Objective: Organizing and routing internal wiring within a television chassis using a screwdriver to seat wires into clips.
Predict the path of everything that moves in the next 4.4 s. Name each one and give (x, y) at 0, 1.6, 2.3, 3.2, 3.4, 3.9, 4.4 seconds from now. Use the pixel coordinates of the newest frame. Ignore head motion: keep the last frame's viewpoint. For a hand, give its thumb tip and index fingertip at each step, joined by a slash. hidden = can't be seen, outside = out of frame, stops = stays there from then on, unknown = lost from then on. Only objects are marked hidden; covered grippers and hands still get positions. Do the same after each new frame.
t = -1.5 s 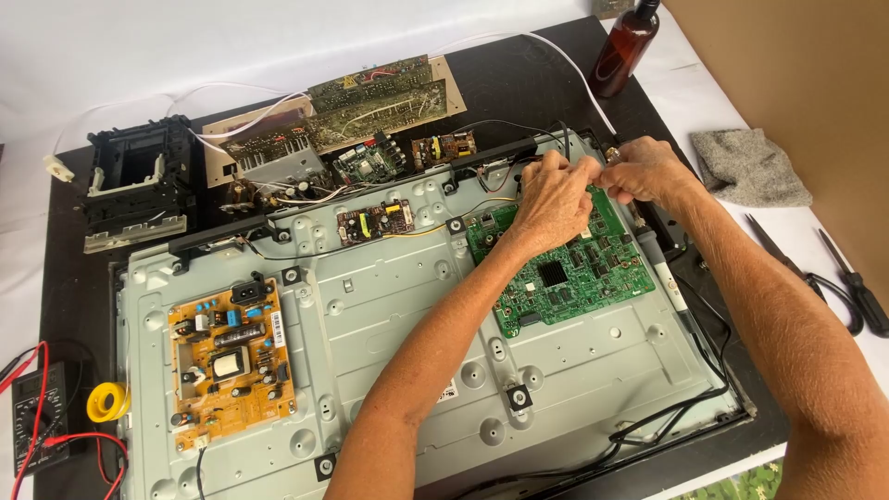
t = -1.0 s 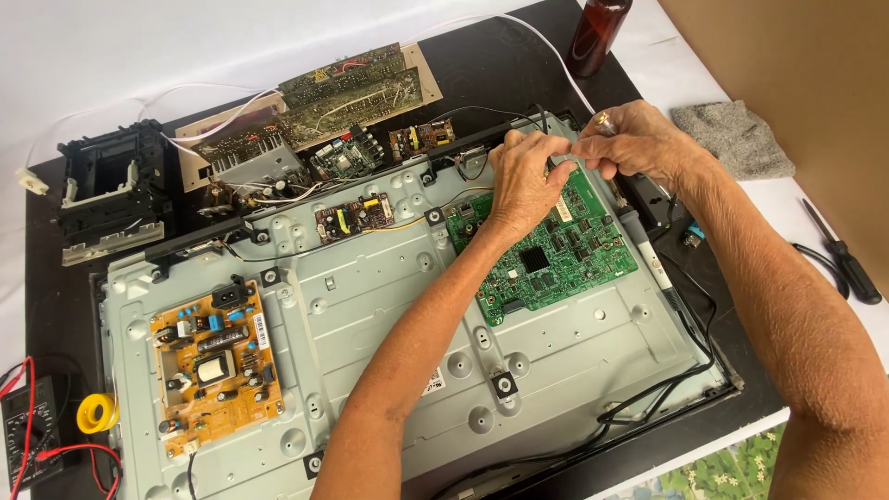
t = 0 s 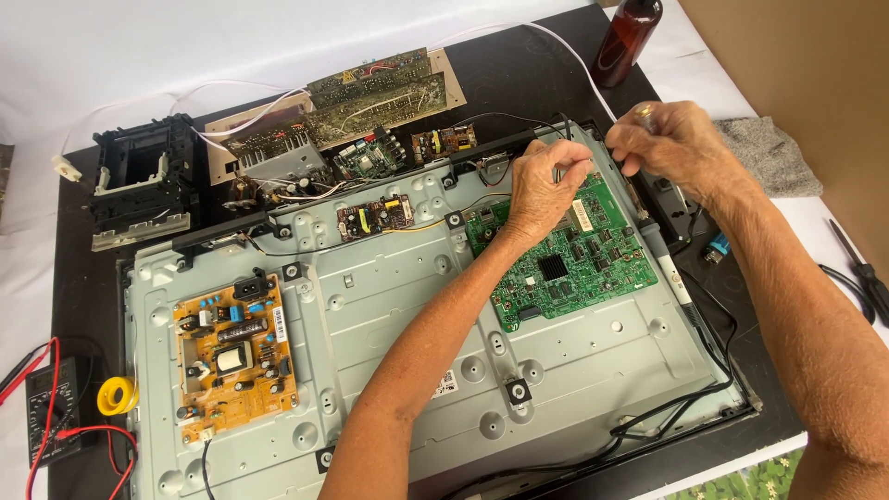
clear tester screwdriver with brass cap: (651, 136) (648, 194) (644, 194) (644, 196) (646, 194) (647, 198) (649, 173)
left hand: (590, 166)/(589, 164) (599, 176)/(597, 173) (602, 188)/(598, 181) (595, 180)/(595, 176) (596, 180)/(596, 176) (593, 187)/(593, 186) (594, 181)/(590, 188)
right hand: (616, 138)/(611, 145) (598, 174)/(602, 180) (602, 180)/(606, 186) (596, 172)/(601, 180) (597, 172)/(603, 179) (596, 180)/(602, 186) (624, 159)/(624, 159)

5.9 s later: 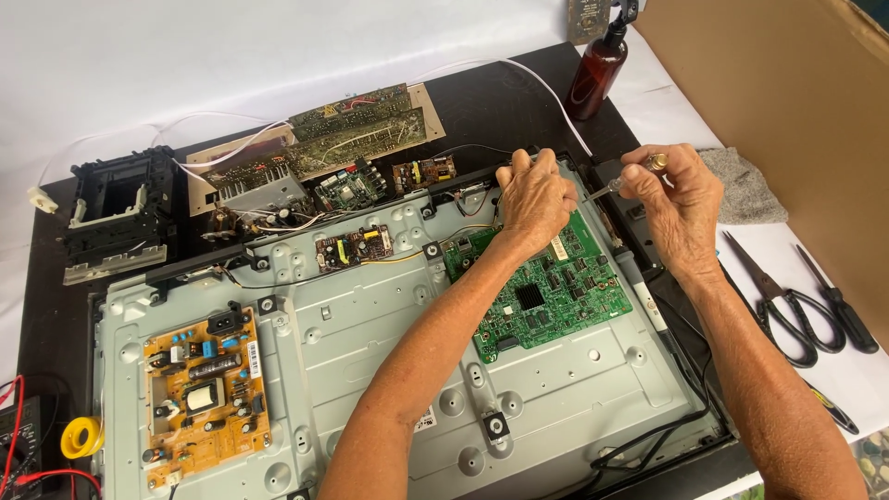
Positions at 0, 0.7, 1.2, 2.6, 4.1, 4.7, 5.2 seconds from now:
clear tester screwdriver with brass cap: (622, 181) (620, 185) (620, 193) (631, 198) stops
right hand: (629, 161)/(628, 155) (634, 169)/(634, 170) (631, 179)/(630, 176) (645, 186)/(645, 181) stops

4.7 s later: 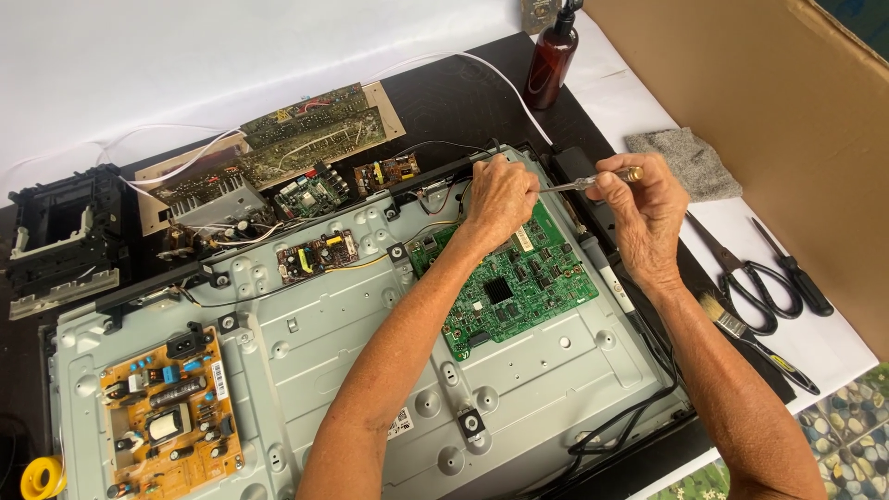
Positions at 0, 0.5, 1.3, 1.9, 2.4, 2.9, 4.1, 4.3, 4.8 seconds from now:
clear tester screwdriver with brass cap: (586, 182) (582, 183) (577, 182) (571, 176) (557, 166) (556, 166) (567, 170) stops
right hand: (598, 172)/(598, 167) (594, 172)/(595, 165) (590, 164)/(591, 162) (578, 155)/(583, 152) (559, 148)/(557, 130) (562, 153)/(552, 127) (565, 167)/(574, 147) (561, 169)/(569, 150) (567, 161)/(574, 145)

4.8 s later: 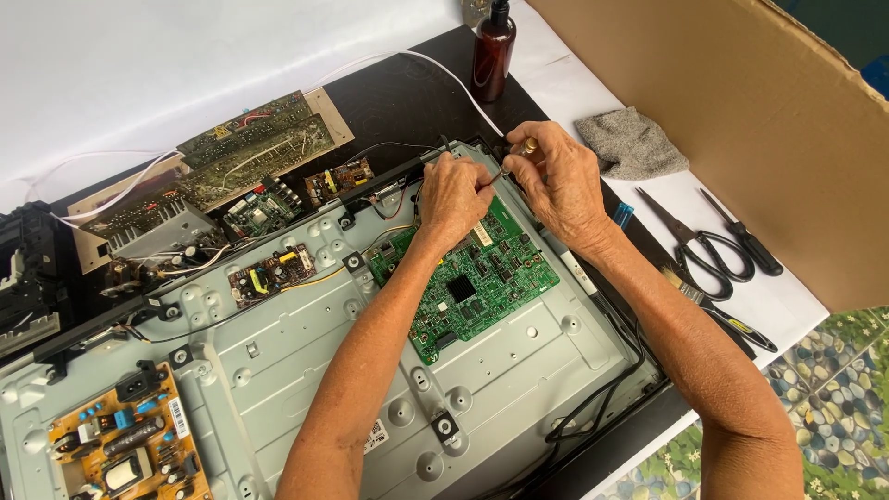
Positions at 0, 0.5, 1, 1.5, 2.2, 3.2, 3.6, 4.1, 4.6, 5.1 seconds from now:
clear tester screwdriver with brass cap: (510, 162) (508, 160) (533, 164) (529, 152) (512, 154) (511, 168) stops
right hand: (510, 153)/(514, 136) (501, 156)/(508, 142) (513, 160)/(521, 142) (531, 153)/(533, 145) (516, 156)/(516, 148) (534, 153)/(518, 141) (507, 187)/(507, 194) (500, 192)/(498, 190) (497, 194)/(499, 195) (493, 191)/(499, 182)

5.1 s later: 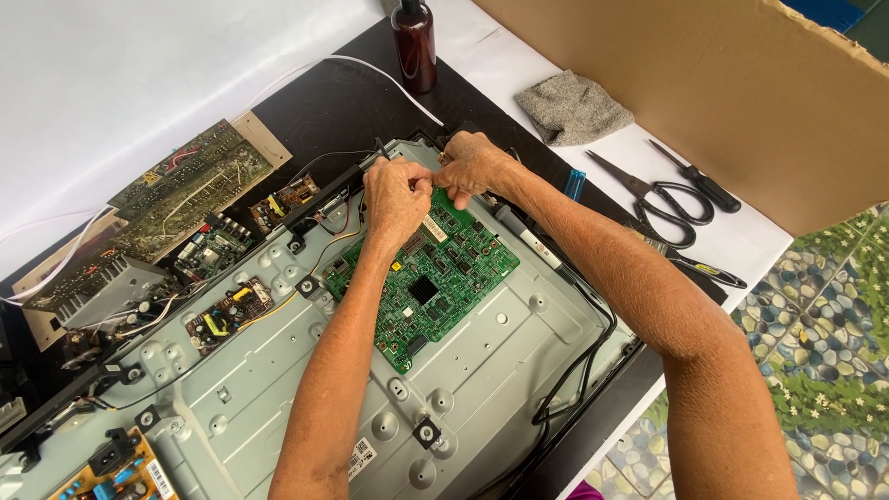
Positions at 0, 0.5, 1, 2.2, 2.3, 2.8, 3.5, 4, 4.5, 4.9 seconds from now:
clear tester screwdriver with brass cap: (446, 161) (445, 161) (445, 160) (442, 160) (441, 159) (438, 154) (436, 153) (436, 152) (437, 138) (464, 103)
right hand: (436, 186)/(443, 175) (442, 190)/(444, 185) (438, 188)/(441, 185) (436, 190)/(445, 165) (435, 190)/(445, 162) (437, 186)/(439, 163) (436, 187)/(439, 171) (443, 182)/(441, 159) (435, 162)/(435, 156) (427, 103)/(457, 110)

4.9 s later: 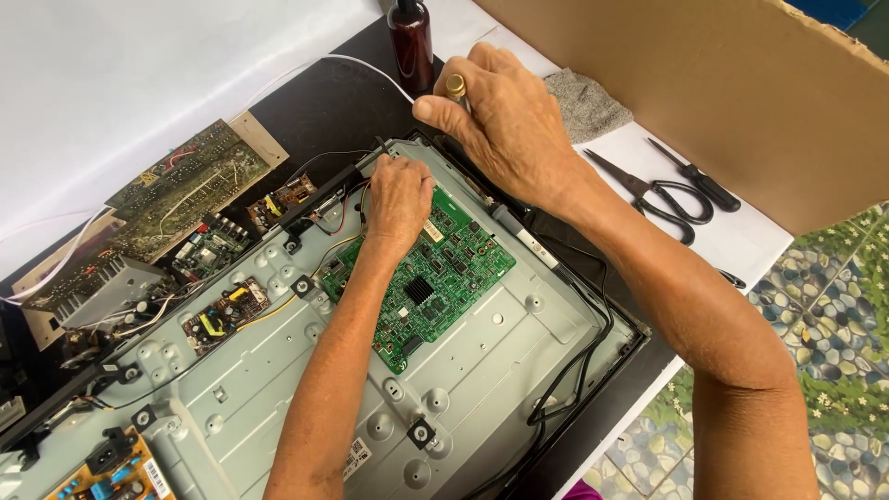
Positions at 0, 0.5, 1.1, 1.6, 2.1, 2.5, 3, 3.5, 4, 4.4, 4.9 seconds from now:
clear tester screwdriver with brass cap: (457, 100) (473, 128) (461, 143) (457, 147) (460, 144) (454, 147) (430, 146) (424, 168) (409, 160) stops
left hand: (436, 180)/(423, 180) (434, 180)/(422, 187) (428, 180)/(429, 179) (430, 182)/(430, 182) (431, 185)/(429, 185) (430, 184)/(428, 184) (431, 187)/(425, 192) (431, 185)/(427, 190) (432, 177)/(423, 199) stops
right hand: (419, 101)/(450, 107) (446, 121)/(454, 132) (445, 125)/(453, 136) (441, 127)/(449, 138) (448, 119)/(452, 134) (434, 127)/(441, 139) (415, 158)/(423, 144) (410, 173)/(420, 160) (407, 176)/(416, 156) (404, 174)/(409, 155) (402, 171)/(400, 149)

